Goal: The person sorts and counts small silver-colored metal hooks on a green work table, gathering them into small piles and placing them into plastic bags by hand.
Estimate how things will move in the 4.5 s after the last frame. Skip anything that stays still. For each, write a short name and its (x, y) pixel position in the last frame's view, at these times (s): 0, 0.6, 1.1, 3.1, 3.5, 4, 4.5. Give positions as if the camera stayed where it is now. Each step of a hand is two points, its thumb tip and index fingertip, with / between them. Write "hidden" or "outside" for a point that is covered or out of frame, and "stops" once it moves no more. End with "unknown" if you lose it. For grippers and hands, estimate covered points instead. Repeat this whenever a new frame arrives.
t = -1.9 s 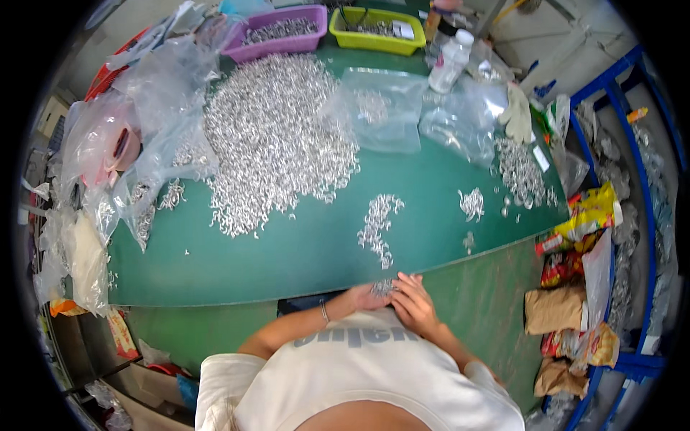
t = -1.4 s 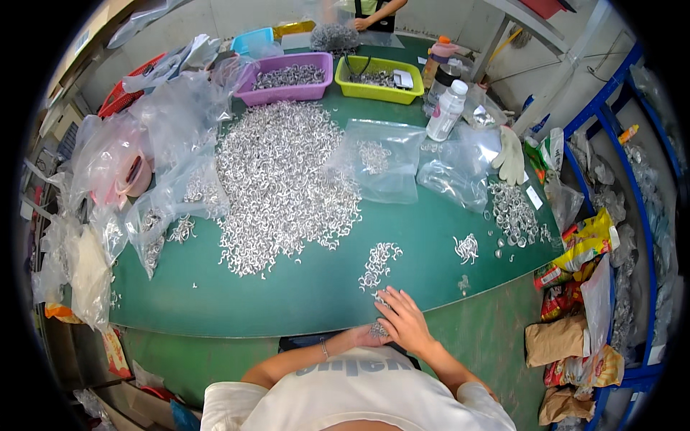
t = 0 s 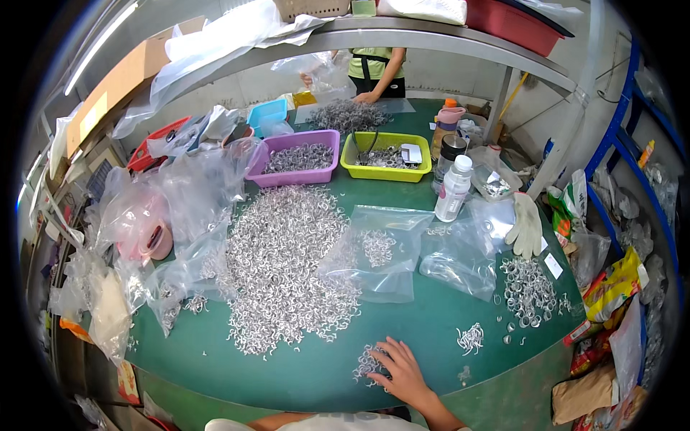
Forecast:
right hand: (367, 377)/(372, 351) (379, 389)/(382, 359) (389, 389)/(396, 363) (385, 412)/(386, 392) (380, 424)/(378, 405) (400, 372)/(401, 359) (417, 362)/(417, 353)

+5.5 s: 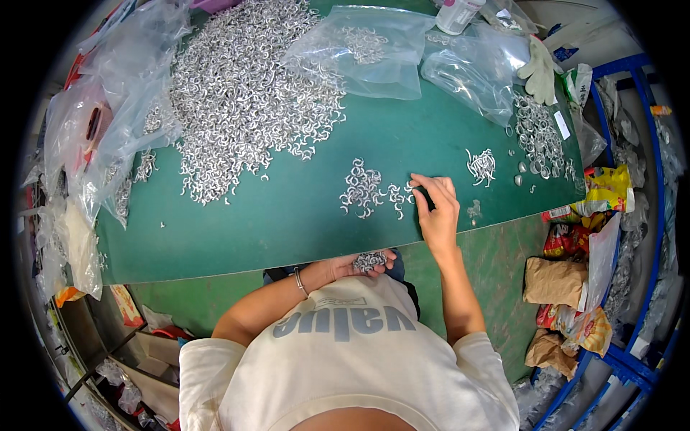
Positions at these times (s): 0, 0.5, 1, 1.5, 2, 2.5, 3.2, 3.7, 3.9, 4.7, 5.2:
bunch of silver hooks: (369, 261) (371, 259) (364, 264) (372, 265) (369, 263) (362, 98) (359, 46) hidden hidden hidden hidden
single silver hook: (412, 182) (413, 187) (250, 213) hidden hidden hidden hidden hidden hidden hidden hidden
left hand: (383, 247)/(391, 258) (384, 244)/(392, 256) (370, 254)/(385, 256) (385, 250)/(393, 261) (384, 238)/(396, 250) (363, 74)/(379, 72) (343, 19)/(350, 14) (362, 181)/(380, 184) (363, 256)/(380, 262) (369, 231)/(400, 245) (362, 237)/(387, 248)
right hand: (416, 192)/(416, 176) (415, 191)/(420, 172) (259, 216)/(250, 195) (402, 197)/(400, 184) (406, 158)/(423, 126) (412, 58)/(413, 59) (412, 52)/(414, 54) (423, 85)/(425, 70) (422, 154)/(423, 134) (377, 245)/(379, 206) (345, 258)/(340, 213)

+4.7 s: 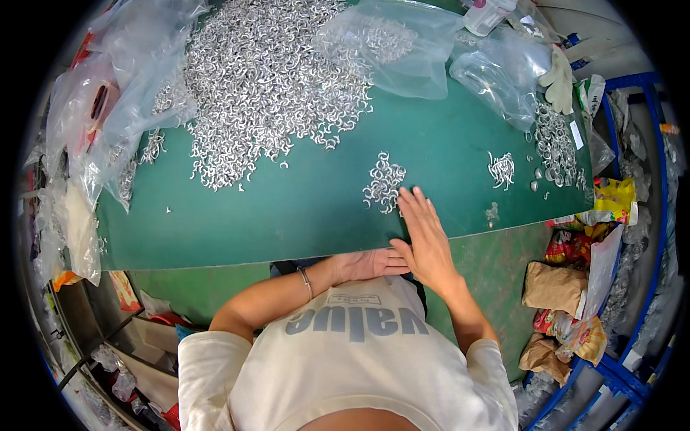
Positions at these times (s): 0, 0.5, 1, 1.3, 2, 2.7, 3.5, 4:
bunch of silver hooks: (385, 183) (379, 184) (383, 194) (382, 194) (381, 196) (382, 200) (379, 249) (376, 256)
left hand: (385, 226)/(415, 242) (376, 232)/(400, 243) (386, 224)/(415, 238) (385, 228)/(413, 240) (385, 231)/(412, 242) (392, 224)/(421, 241) (376, 234)/(398, 242) (383, 233)/(406, 243)
right hand: (394, 241)/(399, 202) (360, 252)/(359, 207) (397, 223)/(405, 179) (396, 241)/(404, 193) (382, 226)/(385, 179) (392, 208)/(387, 165) (384, 285)/(376, 268) (387, 281)/(378, 269)

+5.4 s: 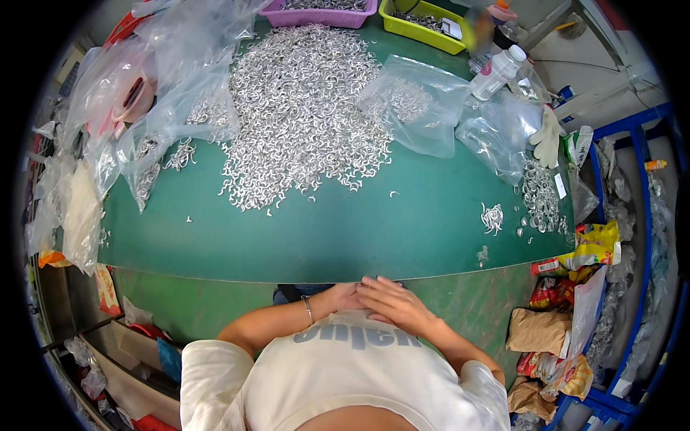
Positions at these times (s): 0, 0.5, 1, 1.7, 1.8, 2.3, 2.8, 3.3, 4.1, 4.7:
bunch of silver hooks: (363, 295) (360, 288) (350, 291) (316, 282) (337, 246) (405, 113) hidden hidden hidden hidden
left hand: (368, 269)/(386, 278) (374, 275)/(378, 282) (361, 274)/(370, 281) (338, 258)/(343, 274) (353, 222)/(360, 237) (405, 99)/(414, 98) (392, 110)/(400, 103) (299, 131)/(303, 105) (307, 169)/(311, 142) (304, 177)/(308, 154)
right hand: (371, 316)/(361, 297) (390, 199)/(390, 189) (369, 293)/(364, 285) (425, 156)/(432, 134) (429, 141)/(432, 125) (444, 110)/(446, 112) (440, 119)/(444, 108) (306, 167)/(312, 129) (313, 192)/(317, 157) (317, 196)/(321, 158)

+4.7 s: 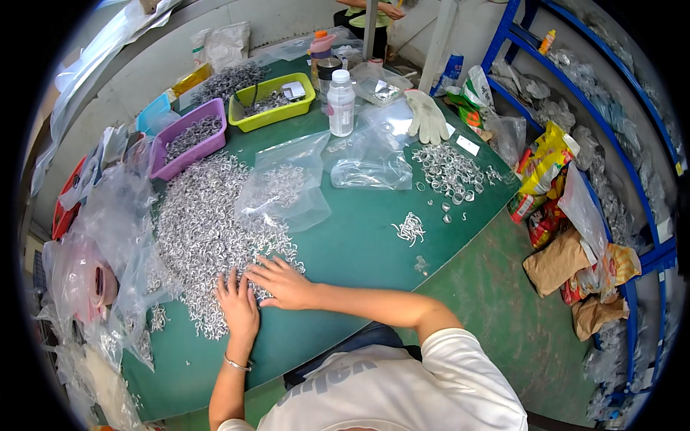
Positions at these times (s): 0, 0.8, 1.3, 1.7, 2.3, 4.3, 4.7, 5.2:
left hand: (249, 292)/(241, 273) (273, 315)/(269, 298) (270, 318)/(273, 307) stops
right hand: (266, 301)/(250, 273) (287, 301)/(277, 287) (361, 238)/(359, 233) (416, 165)/(417, 155) (416, 160)/(416, 156) (485, 177)/(488, 170) (484, 162)/(486, 157) (451, 167)/(447, 161)

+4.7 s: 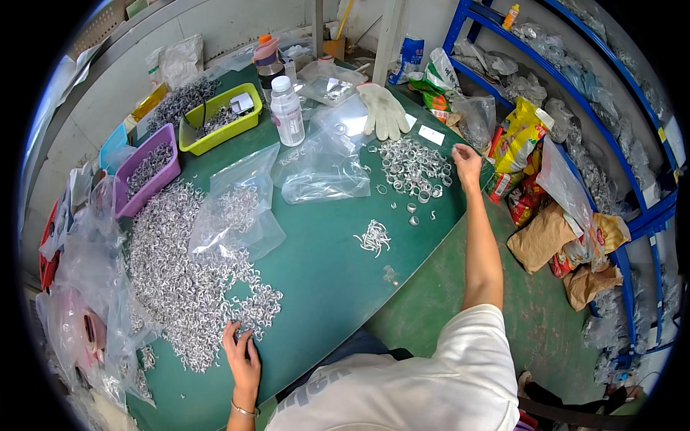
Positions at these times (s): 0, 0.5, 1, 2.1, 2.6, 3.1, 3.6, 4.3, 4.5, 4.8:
right hand: (450, 151)/(451, 145) (413, 162)/(408, 156) (428, 173)/(424, 168) (452, 192)/(448, 187) (427, 168)/(427, 163) (354, 214)/(348, 205) (227, 302)/(213, 289) (206, 286)/(194, 264) (221, 311)/(202, 295) (211, 297)/(196, 280)

